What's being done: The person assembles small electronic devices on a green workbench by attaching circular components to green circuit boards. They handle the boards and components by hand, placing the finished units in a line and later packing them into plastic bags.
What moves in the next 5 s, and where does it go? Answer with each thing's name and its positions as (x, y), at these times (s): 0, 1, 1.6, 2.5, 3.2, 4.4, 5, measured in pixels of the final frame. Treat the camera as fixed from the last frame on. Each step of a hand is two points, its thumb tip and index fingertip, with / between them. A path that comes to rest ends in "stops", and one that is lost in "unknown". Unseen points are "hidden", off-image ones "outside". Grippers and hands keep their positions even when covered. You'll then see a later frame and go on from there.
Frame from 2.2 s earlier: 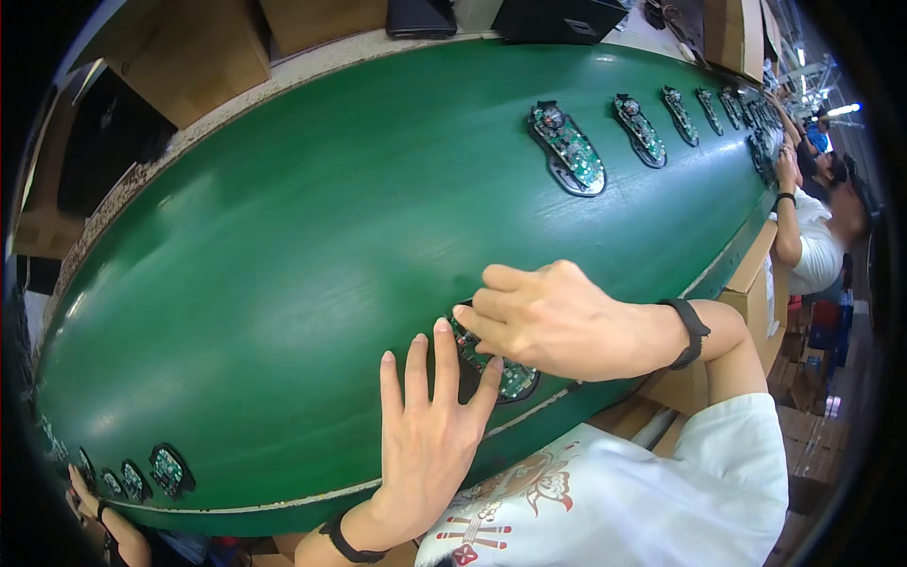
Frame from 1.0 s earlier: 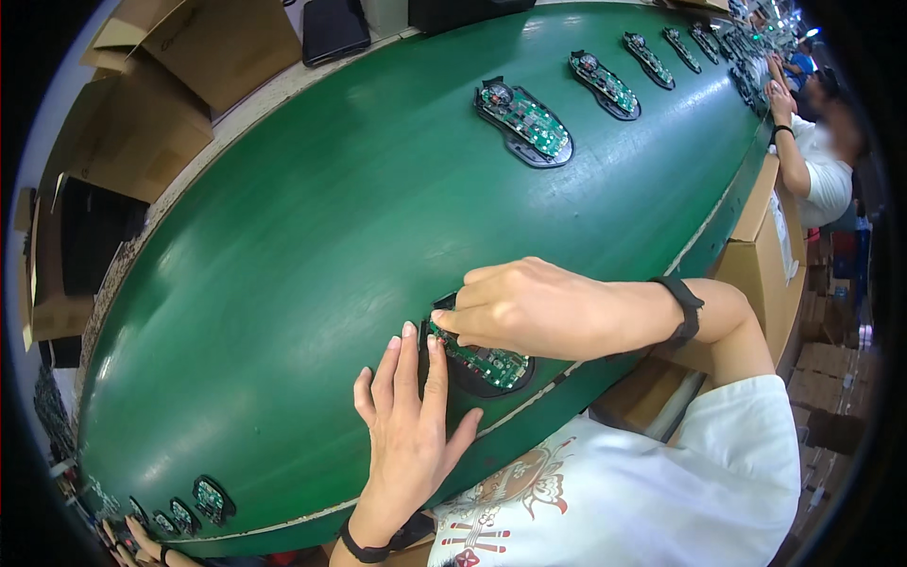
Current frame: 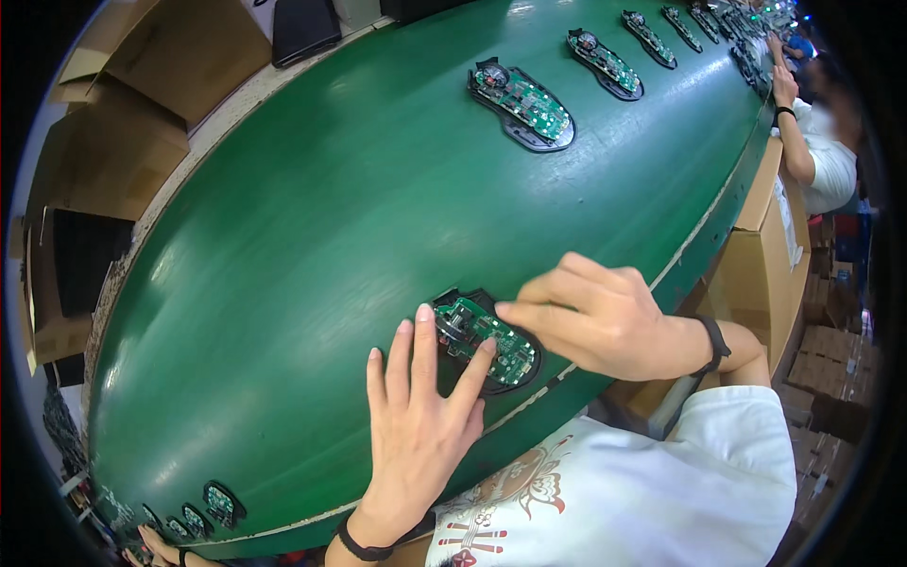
black mouse base with green circuit board: (486, 340) (490, 341) (437, 127) (534, 85) stops
black mouse base with green circuit board: (221, 503) (221, 503) (231, 510) (243, 518) (267, 485) (378, 437) (465, 418)
black mouse base with green circuit board: (196, 520) (196, 520) (196, 520) (196, 520) (227, 514) (265, 392) (284, 366)
left hand: (464, 404)/(488, 345) (450, 415)/(451, 356) (364, 449)/(315, 411) (291, 484)/(250, 486) (280, 477)/(232, 478) (410, 419)/(341, 384) (431, 376)/(457, 341)
right hand: (538, 329)/(512, 312) (529, 383)/(517, 352) (468, 197)/(459, 145) outside outside outside (449, 313)/(439, 286)

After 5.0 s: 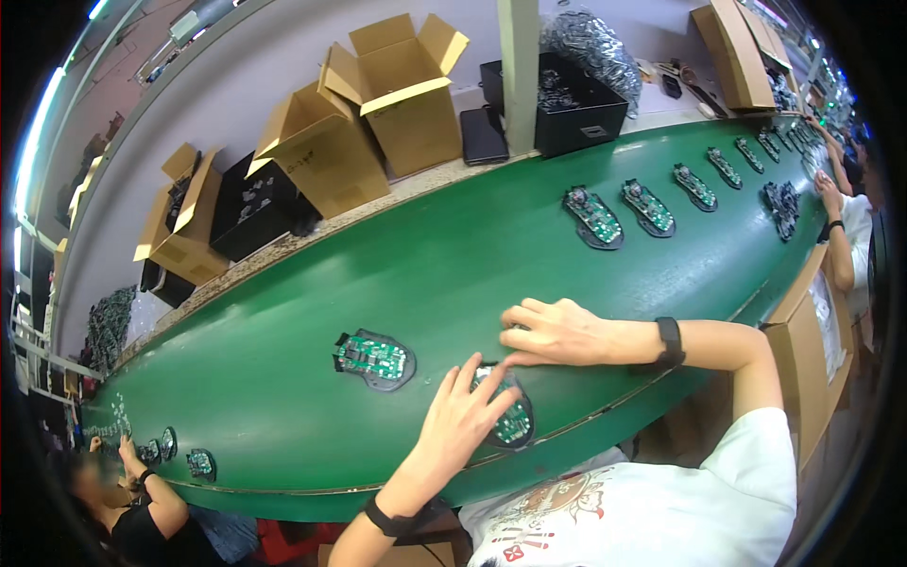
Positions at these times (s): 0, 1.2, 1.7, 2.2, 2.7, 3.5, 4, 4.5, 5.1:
black mouse base with green circuit board: (505, 405) (516, 378) (515, 368) (517, 369) (515, 363) stops
round scroll wheel: hidden (566, 289) (539, 297) (517, 320) (496, 341) (504, 343) (496, 354) stops
left hand: (487, 407)/(514, 384) (501, 443)/(523, 396) (499, 426)/(525, 389) (509, 422)/(531, 384) (514, 413)/(534, 378) (512, 415)/(535, 380) (494, 425)/(525, 385) stops
right hand: (514, 362)/(513, 338) (584, 314)/(575, 292) (572, 332)/(559, 307) (542, 376)/(510, 356) (551, 367)/(522, 345) (551, 371)/(519, 342) (574, 379)/(551, 361) (550, 397)/(551, 387) (551, 396)/(551, 387)

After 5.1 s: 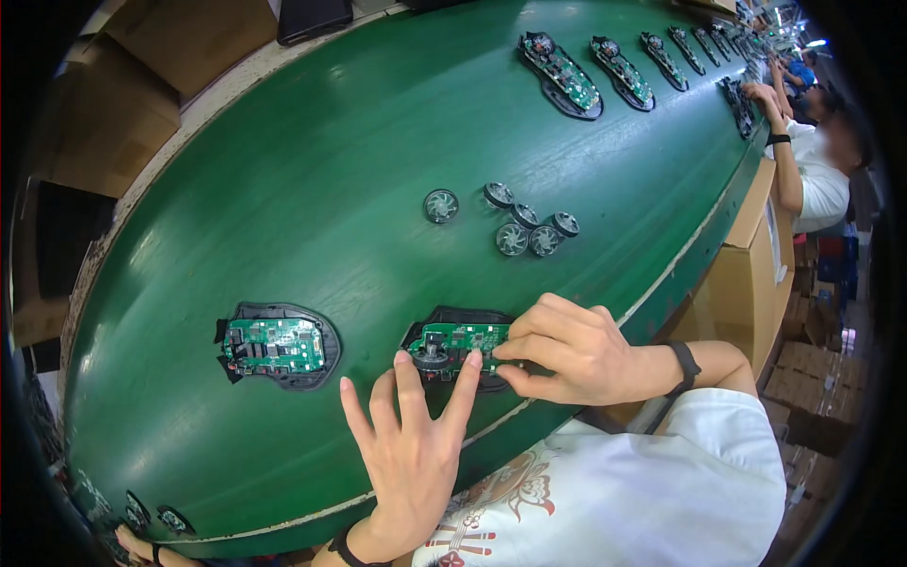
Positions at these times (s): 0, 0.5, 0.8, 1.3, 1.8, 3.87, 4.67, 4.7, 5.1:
black mouse base with green circuit board: (462, 349) (462, 349) (466, 348) (479, 340) (417, 271) (390, 167) stops
black mouse base with green circuit board: (279, 346) (279, 346) (279, 346) (279, 346) (294, 341) (424, 366) (424, 366) (424, 366) (426, 353)
round scroll wheel: (432, 356) (433, 356) (435, 355) (446, 348) (375, 262) (349, 141) stops
round scroll wheel: (441, 206) (441, 206) (441, 206) (441, 206) (441, 206) (496, 285) (478, 345) (473, 351) (445, 353)
left hand: (432, 405)/(474, 353) (432, 407)/(475, 357) (430, 407)/(475, 360) (450, 408)/(483, 352) (334, 405)/(317, 342) (108, 497)/(104, 499) (313, 518)/(230, 499) (346, 467)/(292, 435) (423, 411)/(432, 353)
right hand: (509, 360)/(510, 353) (508, 362)/(510, 356) (518, 362)/(511, 344) (538, 361)/(513, 346) (485, 317)/(455, 281) (501, 297)/(490, 246) (490, 352)/(477, 318) (486, 357)/(472, 324) (467, 362)/(436, 324)

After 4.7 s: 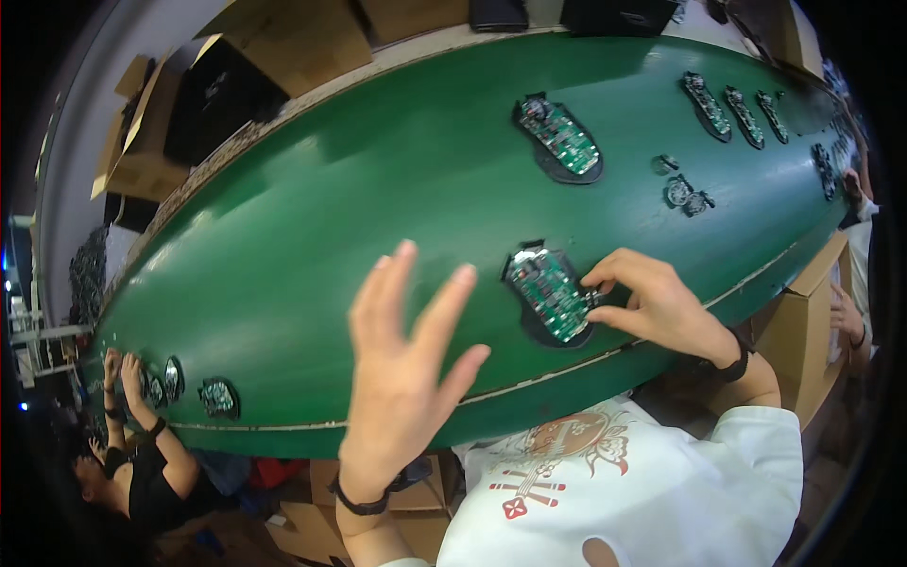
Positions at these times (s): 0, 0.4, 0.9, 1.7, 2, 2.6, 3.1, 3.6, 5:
black mouse base with green circuit board: (548, 295) (546, 299) (556, 318) (560, 316) (556, 312) (556, 312) (553, 309) (556, 305) (524, 307)
round scroll wheel: (591, 298) (576, 278) (541, 279) (537, 280) (537, 280) (538, 279) hidden hidden (495, 292)
left hand: (450, 365)/(432, 292) (518, 366)/(551, 301) (523, 378)/(561, 324) (528, 370)/(562, 321) (526, 367)/(556, 321) (527, 369)/(555, 320) (507, 366)/(522, 288) (502, 348)/(563, 287) (476, 344)/(530, 313)
right hand: (596, 316)/(592, 281) (585, 305)/(568, 263) (555, 301)/(542, 270) (570, 299)/(535, 266) (574, 306)/(544, 266) (580, 320)/(551, 275) (574, 317)/(542, 274) (607, 297)/(595, 255) (560, 333)/(560, 321)

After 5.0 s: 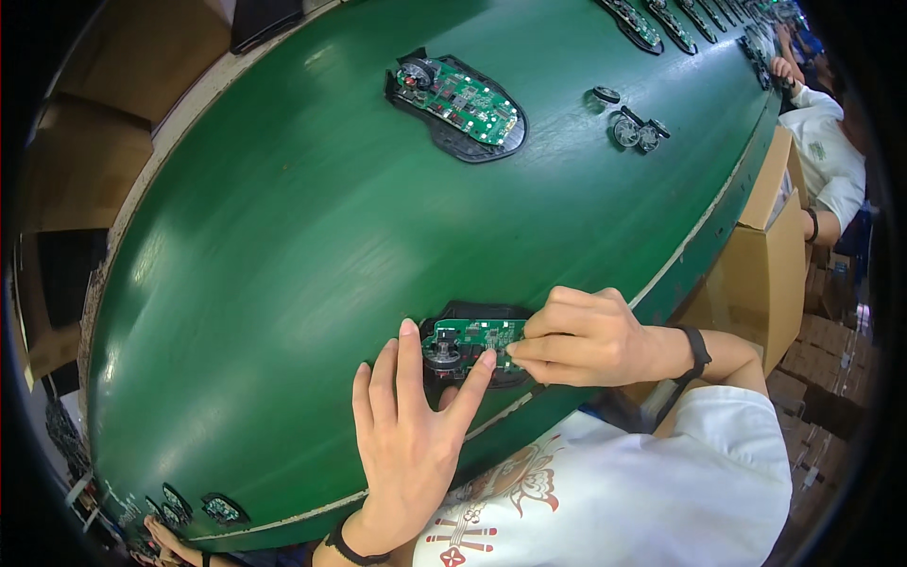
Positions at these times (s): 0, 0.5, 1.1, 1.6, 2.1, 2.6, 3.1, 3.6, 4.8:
black mouse base with green circuit board: (479, 344) (490, 338) (457, 222) (352, 186) (396, 155) stops
black mouse base with green circuit board: (224, 509) (224, 509) (224, 509) (232, 499) (235, 481) (316, 463) (369, 439) (363, 448) (369, 434)
black mouse base with green circuit board: (176, 502) (176, 502) (176, 502) (176, 502) (197, 482) (209, 432) (239, 366) stops
white plastic mouse shell: hidden hidden hidden hidden (591, 247) (591, 247) (591, 247) (601, 248) (615, 133)
round scroll wheel: (444, 354) (454, 345) (414, 221) (303, 182) (345, 145) stops
bunch of round scroll wheels: (631, 125) (631, 125) (631, 125) (631, 125) (631, 125) (614, 87) (568, 158) (544, 177) (532, 207)
left hand: (441, 390)/(488, 348) (450, 387)/(493, 342) (327, 412)/(289, 376) (244, 462)/(185, 463) (225, 460)/(186, 459) (318, 412)/(242, 385) (380, 390)/(304, 341) (377, 434)/(326, 389) (373, 424)/(351, 389)
right hand: (526, 351)/(523, 346) (550, 355)/(526, 341) (527, 264)/(482, 244) (453, 263)/(379, 232) (657, 109)/(666, 75) (620, 92)/(636, 53) (547, 175)/(535, 121) (613, 287)/(618, 216) (512, 221)/(498, 176)

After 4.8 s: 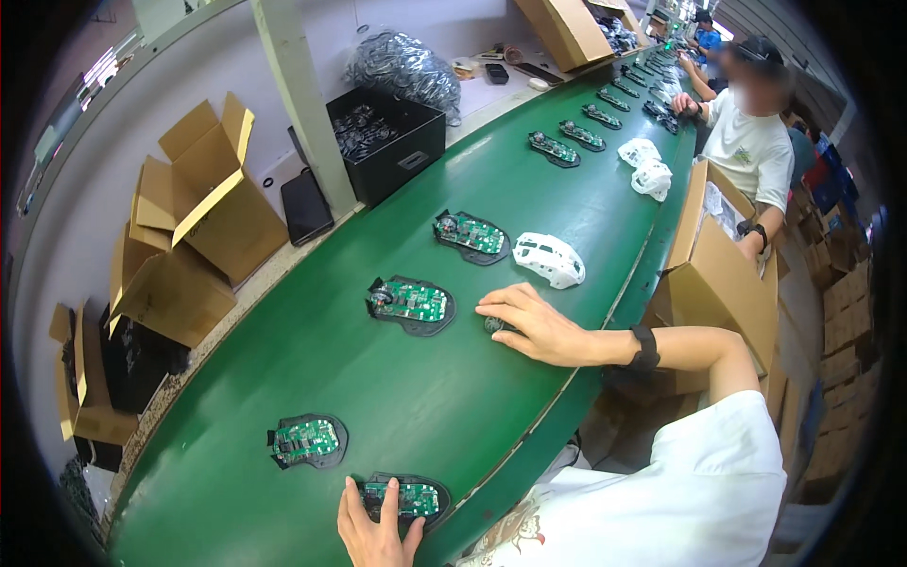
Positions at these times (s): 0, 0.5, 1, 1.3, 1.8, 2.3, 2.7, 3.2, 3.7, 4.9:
black mouse base with green circuit board: (404, 500) (390, 475) (396, 473) (396, 472) (392, 472) (389, 474) (388, 473) (397, 464) (399, 460) (390, 456)
round scroll wheel: hidden (399, 434) (397, 422) (397, 422) (412, 444) (399, 454) (396, 451) (395, 447) (399, 444) hidden
bunch of round scroll wheels: (497, 325) (490, 349) (478, 379) (435, 402) (431, 391) stops
left hand: (414, 523)/(391, 483) (409, 505)/(395, 461) (428, 507)/(415, 465) (428, 513)/(418, 471) (413, 504)/(418, 468) (415, 495)/(412, 462) (415, 494)/(415, 456) (421, 491)/(424, 455) (420, 485)/(424, 452) (410, 487)/(392, 450)
right hand: (496, 345)/(476, 316) (447, 430)/(410, 429) (490, 395)/(459, 363) (450, 404)/(420, 388) (427, 453)/(391, 436) (400, 457)/(418, 447) (396, 448)/(419, 441) (414, 457)/(408, 437) (423, 452)/(389, 440) (426, 443)/(393, 433)

